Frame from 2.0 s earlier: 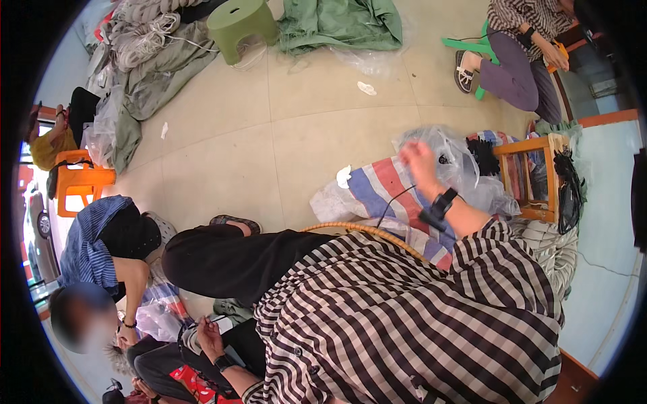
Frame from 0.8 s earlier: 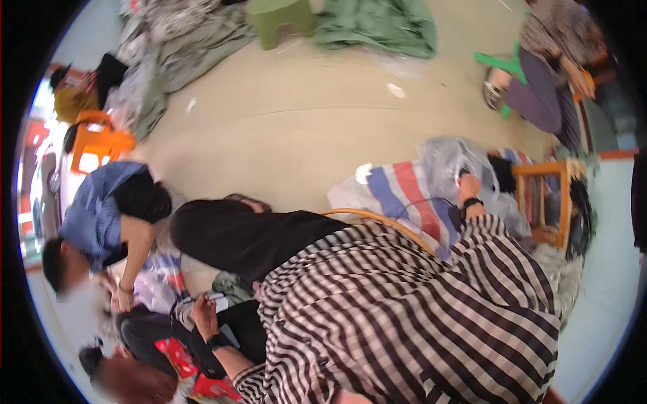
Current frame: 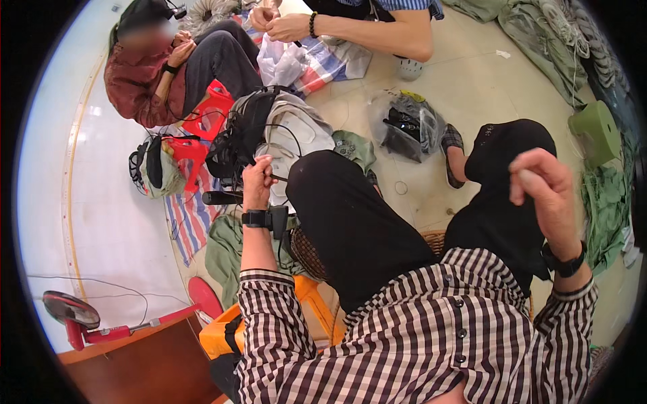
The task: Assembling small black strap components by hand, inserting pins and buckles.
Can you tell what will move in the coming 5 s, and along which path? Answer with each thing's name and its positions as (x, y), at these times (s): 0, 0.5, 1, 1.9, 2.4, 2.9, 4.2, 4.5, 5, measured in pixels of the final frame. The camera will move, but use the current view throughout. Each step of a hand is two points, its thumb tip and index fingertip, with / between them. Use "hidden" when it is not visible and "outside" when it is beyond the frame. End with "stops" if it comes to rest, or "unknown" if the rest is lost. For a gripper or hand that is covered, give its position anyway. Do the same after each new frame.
black strap: (262, 169) (330, 163) (340, 159) (346, 162) (340, 162) (314, 156) (391, 105) (368, 114) (376, 125)
small metal buckle: hidden hidden hidden hidden hidden hidden (439, 119) (428, 123) (425, 126)
left hand: (270, 156)/(270, 158) (336, 163)/(334, 165) (343, 161)/(335, 156) (349, 168)/(342, 166) (343, 168)/(340, 170) (331, 152)/(331, 153) (428, 108)/(433, 114) (410, 115)/(417, 120) (419, 128)/(421, 130)
right hand: (523, 172)/(516, 170) (414, 197)/(408, 188) (425, 191)/(415, 174) (423, 192)/(413, 176) (420, 189)/(411, 174) (420, 189)/(411, 175) (444, 116)/(438, 102) (437, 120)/(439, 123) (431, 126)/(437, 133)

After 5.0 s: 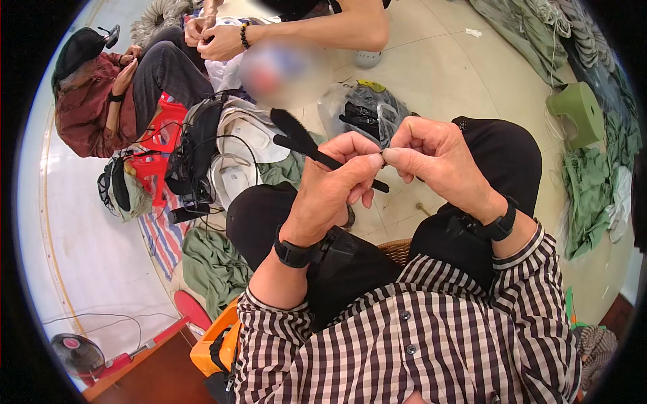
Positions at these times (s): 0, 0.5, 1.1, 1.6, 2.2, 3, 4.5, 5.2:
black strap: (323, 159) (326, 158) (308, 147) (340, 151) (374, 157) (376, 178) (364, 160) (338, 147)
small metal buckle: (383, 153) (383, 162) (428, 90) (461, 108) (427, 116) (430, 112) (436, 105) (379, 145)
left hand: (376, 158)/(379, 158) (372, 157)/(371, 164) (357, 143)/(365, 139) (373, 162)/(382, 148) (376, 165)/(398, 163) (374, 177)/(392, 198) (364, 154)/(380, 175) (373, 152)/(377, 158)
right hand: (390, 154)/(399, 160) (389, 172)/(383, 154) (438, 98)/(420, 93) (484, 107)/(447, 101) (440, 120)/(423, 110) (452, 106)/(419, 109) (435, 108)/(432, 103) (385, 147)/(388, 151)

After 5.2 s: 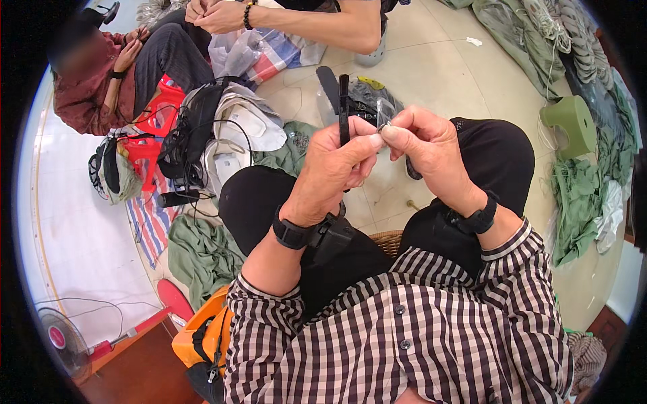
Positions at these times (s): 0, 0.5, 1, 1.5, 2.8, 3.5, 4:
black strap: (344, 129) (342, 130) (350, 130) (372, 145) (383, 164) (380, 139) (375, 153)
small metal buckle: (381, 130) (380, 143) (397, 132) (450, 88) (393, 152) (389, 129) (387, 145)
left hand: (375, 136)/(379, 142) (369, 143)/(370, 150) (368, 140)/(384, 144) (380, 149)/(401, 165) (386, 160)/(395, 201) (377, 134)/(390, 148) (379, 145)/(385, 163)
right hand: (387, 132)/(389, 137) (390, 151)/(381, 132) (407, 134)/(397, 122) (470, 92)/(442, 84) (406, 143)/(392, 134) (399, 124)/(391, 120) (397, 137)/(390, 131)

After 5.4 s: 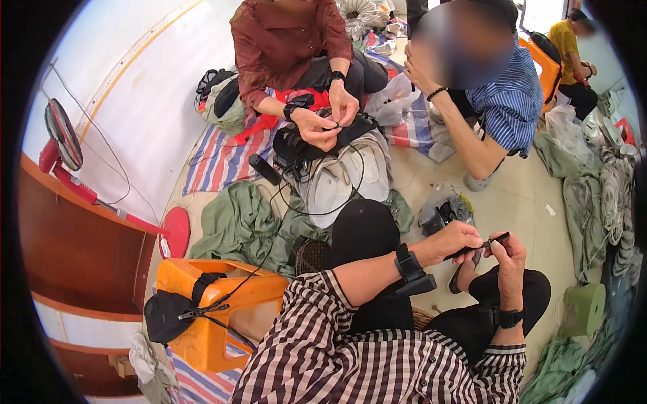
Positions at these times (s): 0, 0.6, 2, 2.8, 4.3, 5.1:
black strap: (478, 246) (460, 255) (460, 243) (462, 232) (485, 247) (489, 239)
small metal buckle: (486, 243) (470, 252) (465, 243) (468, 231) (489, 247) (484, 240)
left hand: (480, 241)/(477, 249) (460, 247)/(457, 252) (452, 237)/(448, 241) (459, 227)/(460, 231) (486, 237)/(485, 240) (482, 239)/(481, 239)
right hand: (494, 243)/(492, 239) (478, 247)/(476, 246) (469, 238)/(467, 244) (473, 237)/(473, 230) (488, 254)/(489, 241) (485, 246)/(491, 236)

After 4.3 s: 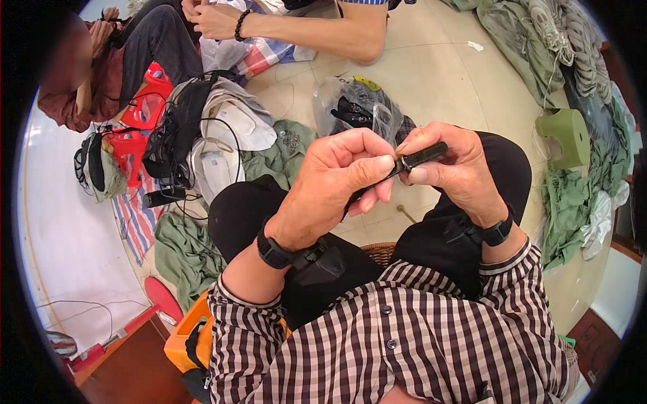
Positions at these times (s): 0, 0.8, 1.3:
black strap: (395, 169) (401, 142) (397, 160)
small metal buckle: (403, 164) (396, 146) (389, 158)
left hand: (388, 156)/(390, 159) (387, 152)/(388, 148) (381, 152)/(378, 165)
right hand: (407, 178)/(399, 152) (402, 153)/(403, 135) (394, 166)/(395, 151)

